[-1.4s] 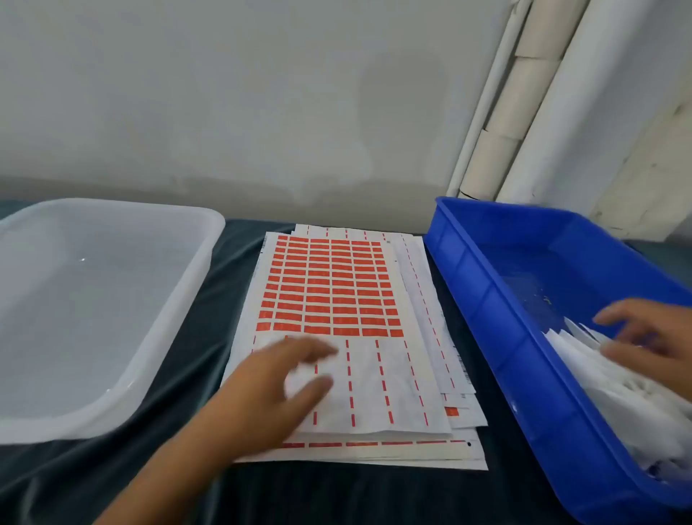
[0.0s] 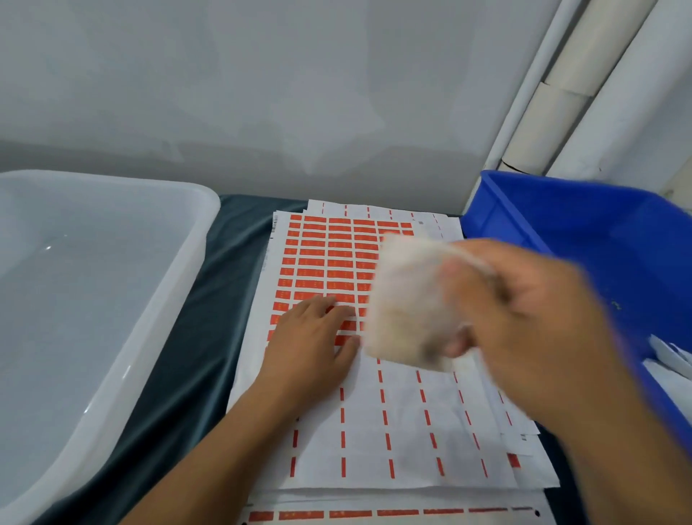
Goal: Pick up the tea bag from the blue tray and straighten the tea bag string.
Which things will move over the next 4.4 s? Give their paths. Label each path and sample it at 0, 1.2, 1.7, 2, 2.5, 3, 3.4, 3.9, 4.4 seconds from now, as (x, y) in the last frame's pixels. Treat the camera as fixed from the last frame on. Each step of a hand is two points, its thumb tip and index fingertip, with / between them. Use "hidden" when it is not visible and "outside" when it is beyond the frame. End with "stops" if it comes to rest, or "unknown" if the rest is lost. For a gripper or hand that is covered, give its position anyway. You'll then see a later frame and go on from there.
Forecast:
white tea bag with string: (413, 303) (368, 305) (377, 296) (371, 294) (369, 301) (366, 311) (373, 306) (375, 295) (352, 291)
left hand: (363, 332)/(356, 309) (188, 295)/(219, 261) (409, 284)/(383, 234) (390, 303)/(369, 259) (381, 295)/(375, 267) (385, 323)/(374, 297) (390, 319)/(377, 300) (359, 283)/(392, 297) (342, 281)/(378, 292)
right hand: (462, 233)/(436, 236) (401, 284)/(390, 282) (403, 283)/(388, 277) (406, 287)/(394, 291) (403, 283)/(390, 300) (432, 271)/(414, 276) (433, 263)/(414, 268) (402, 276)/(389, 290) (383, 305)/(376, 310)

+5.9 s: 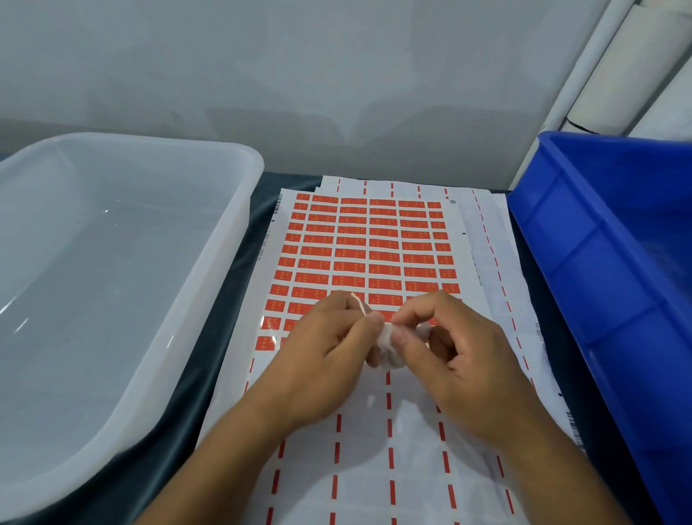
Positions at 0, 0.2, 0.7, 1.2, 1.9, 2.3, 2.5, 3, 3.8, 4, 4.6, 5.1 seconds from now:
white tea bag with string: (389, 344) (371, 343) (366, 348) (375, 344) (402, 335) (405, 337) (404, 342) (402, 338) (383, 338) (381, 339) (383, 345) (377, 343)
left hand: (375, 310)/(381, 354) (367, 304)/(374, 356) (350, 292)/(381, 315) (376, 339)/(394, 335) (403, 324)/(405, 317) (393, 317)/(401, 323) (394, 317)/(400, 324) (393, 319)/(381, 318) (379, 311)/(363, 307) (381, 313)/(364, 306) (378, 319)/(369, 309) (372, 318)/(367, 306)
right hand: (393, 337)/(392, 328) (383, 345)/(379, 327) (379, 354)/(364, 316) (388, 346)/(380, 311) (416, 310)/(403, 319) (419, 301)/(398, 325) (422, 299)/(402, 340) (423, 305)/(391, 310) (395, 322)/(396, 309) (391, 330)/(391, 304) (394, 329)/(397, 320) (385, 337)/(386, 313)

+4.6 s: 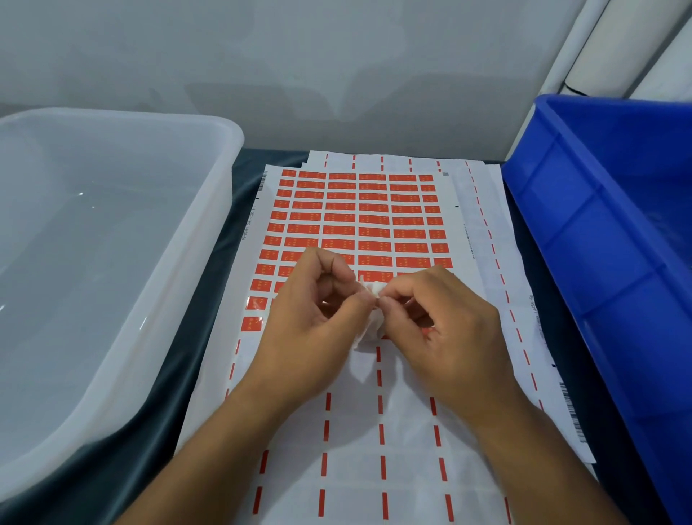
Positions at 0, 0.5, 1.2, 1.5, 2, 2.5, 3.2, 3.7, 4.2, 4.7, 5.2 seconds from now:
white tea bag with string: (372, 320) (365, 318) (370, 321) (369, 324) (372, 327) (371, 329) (390, 316) (382, 310) (371, 307) (388, 314) (365, 267)
left hand: (367, 294)/(357, 283) (360, 292)/(354, 280) (359, 290)/(358, 286) (360, 285)/(357, 285) (357, 288)/(367, 292) (353, 288)/(366, 291) (404, 314)/(393, 284) (378, 293)/(370, 268) (368, 274)/(360, 261) (393, 293)/(374, 281) (357, 257)/(406, 277)
right hand: (382, 303)/(386, 294) (373, 312)/(375, 287) (385, 297)/(386, 297) (383, 302)/(385, 300) (379, 297)/(376, 296) (377, 300)/(378, 288) (393, 288)/(397, 293) (424, 267)/(405, 272) (370, 306)/(382, 270) (452, 262)/(433, 276) (381, 295)/(370, 301)

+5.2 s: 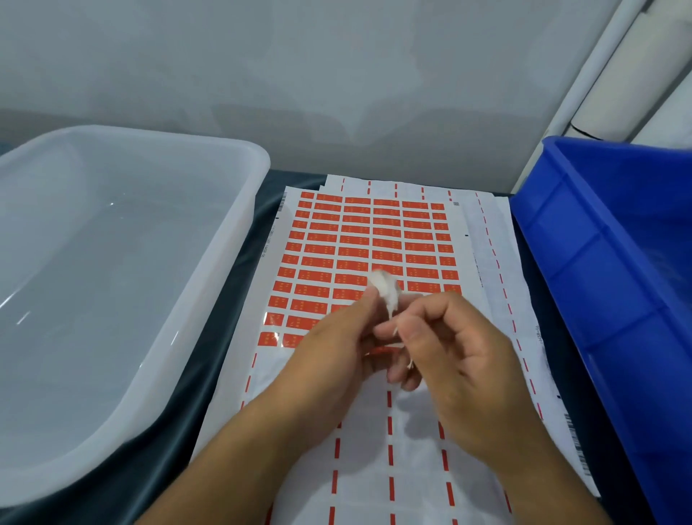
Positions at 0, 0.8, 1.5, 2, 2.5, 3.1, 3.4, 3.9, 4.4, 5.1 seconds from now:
white tea bag with string: (384, 292) (388, 328) (389, 351) (372, 342) (387, 342) (415, 358) (419, 363) (413, 349) (415, 345) (410, 351)
left hand: (375, 282)/(421, 303) (405, 341)/(384, 361) (375, 322)/(381, 375) (363, 298)/(396, 328) (388, 359)/(400, 358) (412, 327)/(425, 333) (414, 329)/(427, 325) (417, 333)/(426, 314) (408, 319)/(414, 325) (401, 316)/(400, 320)
right hand: (399, 321)/(387, 325) (420, 313)/(416, 356) (396, 339)/(408, 325) (385, 355)/(377, 317) (398, 342)/(388, 316) (425, 324)/(408, 316) (428, 324)/(409, 316) (427, 317)/(411, 312) (421, 311)/(410, 326) (422, 299)/(402, 331)

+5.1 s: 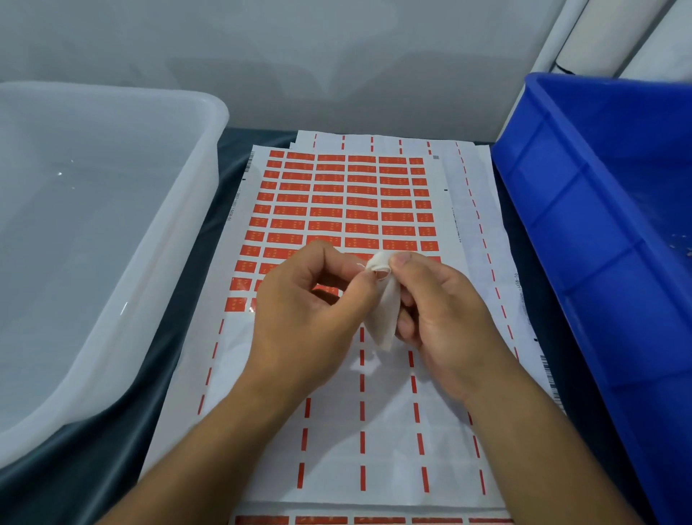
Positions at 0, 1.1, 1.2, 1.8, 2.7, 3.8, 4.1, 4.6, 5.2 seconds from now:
white tea bag with string: (383, 303) (373, 289) (369, 293) (369, 307) (366, 299) (371, 311) (366, 293) (366, 300) (364, 302)
left hand: (372, 268)/(371, 273) (354, 267)/(343, 262) (353, 266)/(343, 262) (346, 269)/(342, 263) (358, 271)/(353, 258) (402, 293)/(387, 273) (379, 281)/(382, 274) (397, 294)/(397, 268) (385, 275)/(385, 283)
right hand: (394, 250)/(373, 283) (383, 269)/(381, 260) (377, 279)/(373, 266) (369, 290)/(373, 267) (374, 284)/(383, 279) (398, 262)/(401, 265) (414, 248)/(406, 257) (399, 261)/(397, 242) (421, 244)/(424, 228)

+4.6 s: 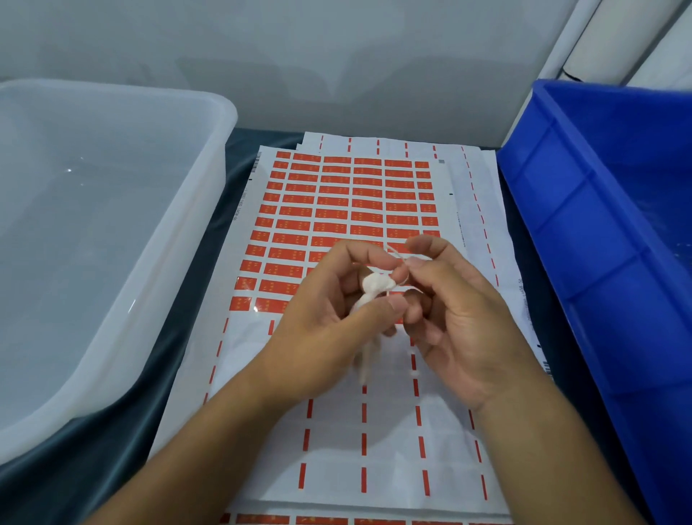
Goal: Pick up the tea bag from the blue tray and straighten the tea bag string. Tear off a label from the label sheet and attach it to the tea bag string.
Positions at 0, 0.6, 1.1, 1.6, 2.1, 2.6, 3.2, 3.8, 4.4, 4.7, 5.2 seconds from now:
white tea bag with string: (372, 303) (370, 304) (370, 297) (336, 277) (320, 288) (320, 288) (320, 288) (320, 288) (320, 288) (320, 288) hidden
small red label: hidden hidden hidden (472, 299) (472, 299) (461, 284) (458, 284) hidden hidden hidden (415, 250)
left hand: (402, 298)/(402, 271) (390, 278)/(390, 286) (401, 294)/(400, 277) (367, 282)/(346, 235) (441, 313)/(427, 272) (456, 300)/(437, 277) (446, 299)/(429, 290) (431, 296)/(431, 310) (428, 287)/(425, 295) (414, 276)/(412, 282) (396, 270)/(390, 263)
right hand: (404, 264)/(403, 246) (426, 248)/(429, 232) (431, 239)/(430, 227) (469, 265)/(479, 254) (459, 272)/(450, 257) (457, 263)/(451, 262) (445, 267)/(450, 265) (437, 275)/(448, 271) (441, 270)/(452, 268) (447, 278)/(467, 259) (406, 248)/(406, 251)

